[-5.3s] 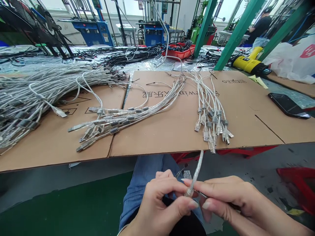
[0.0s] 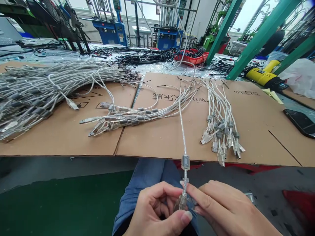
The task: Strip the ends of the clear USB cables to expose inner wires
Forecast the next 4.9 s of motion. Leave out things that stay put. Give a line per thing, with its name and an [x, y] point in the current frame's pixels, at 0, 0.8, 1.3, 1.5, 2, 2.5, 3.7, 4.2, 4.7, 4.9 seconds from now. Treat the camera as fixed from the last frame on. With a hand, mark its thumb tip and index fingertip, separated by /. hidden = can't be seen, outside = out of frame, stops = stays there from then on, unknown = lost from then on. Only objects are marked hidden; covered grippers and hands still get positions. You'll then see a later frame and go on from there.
clear USB cable with ferrite bead: [185, 147] [185, 146] [184, 145] [183, 146] [182, 145] [184, 145] [193, 151] stops
left hand: [191, 214]/[182, 200] [190, 214]/[182, 199] [195, 223]/[181, 200] [195, 225]/[181, 200] [195, 221]/[180, 199] [200, 219]/[184, 200] [188, 212]/[183, 204] [191, 212]/[184, 205] [189, 208]/[183, 202] [189, 207]/[182, 201]
right hand: [200, 205]/[182, 189] [198, 208]/[180, 187] [197, 211]/[180, 184] [191, 213]/[179, 182] [198, 206]/[182, 184] [203, 196]/[193, 183] [196, 210]/[176, 194] [206, 204]/[187, 217] [210, 207]/[188, 216] [209, 204]/[185, 211]

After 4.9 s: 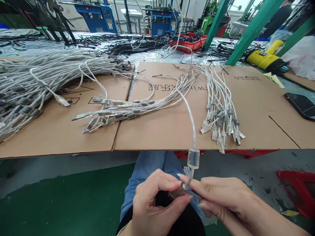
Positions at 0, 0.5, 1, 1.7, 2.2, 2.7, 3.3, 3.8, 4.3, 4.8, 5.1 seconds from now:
clear USB cable with ferrite bead: [194, 142] [195, 142] [195, 142] [192, 140] [191, 139] [191, 140] [193, 140] [194, 139] [194, 140] [189, 134] [187, 134]
small dark metal cutter: hidden hidden hidden hidden hidden hidden hidden [205, 198] [214, 198] [226, 199] [224, 200]
left hand: [190, 195]/[182, 190] [189, 196]/[182, 192] [188, 196]/[182, 194] [193, 198]/[179, 191] [193, 198]/[181, 192] [193, 201]/[185, 192] [194, 202]/[188, 194] [194, 201]/[187, 191] [195, 203]/[188, 194] [194, 203]/[183, 191] [197, 206]/[183, 190]
right hand: [209, 192]/[185, 200] [209, 195]/[190, 209] [211, 193]/[190, 206] [206, 191]/[194, 209] [207, 192]/[186, 203] [207, 195]/[185, 198] [205, 194]/[185, 201] [208, 198]/[180, 186] [206, 203]/[182, 195] [201, 190]/[189, 175] [193, 191]/[191, 190]

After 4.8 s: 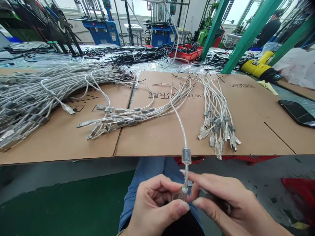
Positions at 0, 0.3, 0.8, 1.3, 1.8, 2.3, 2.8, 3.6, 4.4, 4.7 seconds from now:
clear USB cable with ferrite bead: [186, 141] [184, 141] [193, 147] [192, 143] [196, 145] [195, 146] [192, 144] [191, 147] [194, 147] [194, 147]
small dark metal cutter: [219, 203] [219, 204] [218, 187] [223, 191] [208, 198] [206, 199] [221, 189] [201, 195] stops
left hand: [190, 207]/[180, 195] [194, 210]/[181, 194] [200, 221]/[191, 199] [194, 203]/[195, 199] [196, 202]/[195, 194] [197, 204]/[196, 195] [196, 200]/[190, 193] [195, 208]/[189, 198] [198, 206]/[189, 200] [199, 205]/[190, 198]
right hand: [197, 195]/[185, 180] [191, 196]/[188, 194] [187, 191]/[201, 208] [198, 184]/[201, 192] [210, 201]/[192, 207] [207, 203]/[188, 198] [211, 186]/[199, 192] [209, 197]/[198, 212] [211, 198]/[194, 197] [209, 197]/[195, 207]

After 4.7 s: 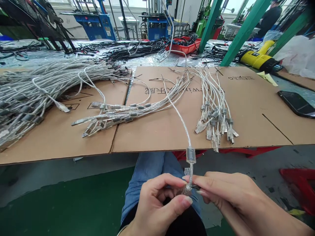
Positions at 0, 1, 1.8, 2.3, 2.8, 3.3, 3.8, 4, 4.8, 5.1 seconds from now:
clear USB cable with ferrite bead: [190, 141] [190, 139] [190, 139] [193, 141] [192, 141] [193, 141] [185, 141] [184, 141] [192, 138] [204, 138]
small dark metal cutter: [198, 187] [223, 197] [202, 192] [204, 194] [203, 194] [222, 193] [213, 165] [212, 164] [205, 162] [208, 160]
left hand: [193, 197]/[185, 190] [194, 196]/[187, 188] [189, 193]/[192, 185] [190, 199]/[193, 187] [190, 199]/[193, 187] [191, 200]/[194, 188] [185, 185]/[202, 205] [184, 183]/[202, 204] [183, 189]/[195, 184] [180, 181]/[191, 177]
right hand: [203, 188]/[190, 199] [205, 193]/[199, 212] [208, 195]/[187, 197] [205, 197]/[188, 200] [204, 194]/[187, 197] [208, 190]/[188, 200] [185, 164]/[199, 180] [185, 168]/[200, 180] [182, 161]/[195, 158] [184, 157]/[201, 159]

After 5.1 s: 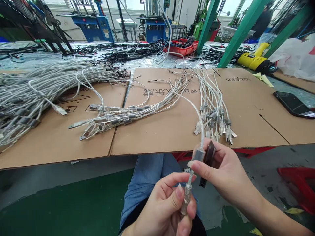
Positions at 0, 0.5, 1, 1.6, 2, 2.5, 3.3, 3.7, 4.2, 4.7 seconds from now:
clear USB cable with ferrite bead: [203, 140] [186, 139] [191, 141] [191, 141] [192, 141] [195, 144] [191, 142] [193, 143] [192, 143] [199, 146]
small dark metal cutter: [208, 163] [221, 181] [215, 188] [214, 188] [212, 186] [216, 187] [211, 196] [205, 195] [205, 196] [218, 162]
left hand: [180, 184]/[191, 179] [178, 182]/[187, 171] [179, 184]/[188, 172] [179, 183]/[189, 172] [178, 183]/[187, 172] [182, 187]/[192, 177] [179, 181]/[176, 182] [181, 185]/[170, 189] [181, 185]/[169, 189] [191, 217]/[199, 202]
right hand: [184, 159]/[201, 161] [207, 177]/[197, 181] [202, 182]/[191, 173] [202, 181]/[189, 171] [202, 182]/[189, 172] [201, 184]/[188, 169] [214, 199]/[193, 178] [208, 194]/[192, 209] [202, 191]/[190, 216] [198, 158]/[186, 160]

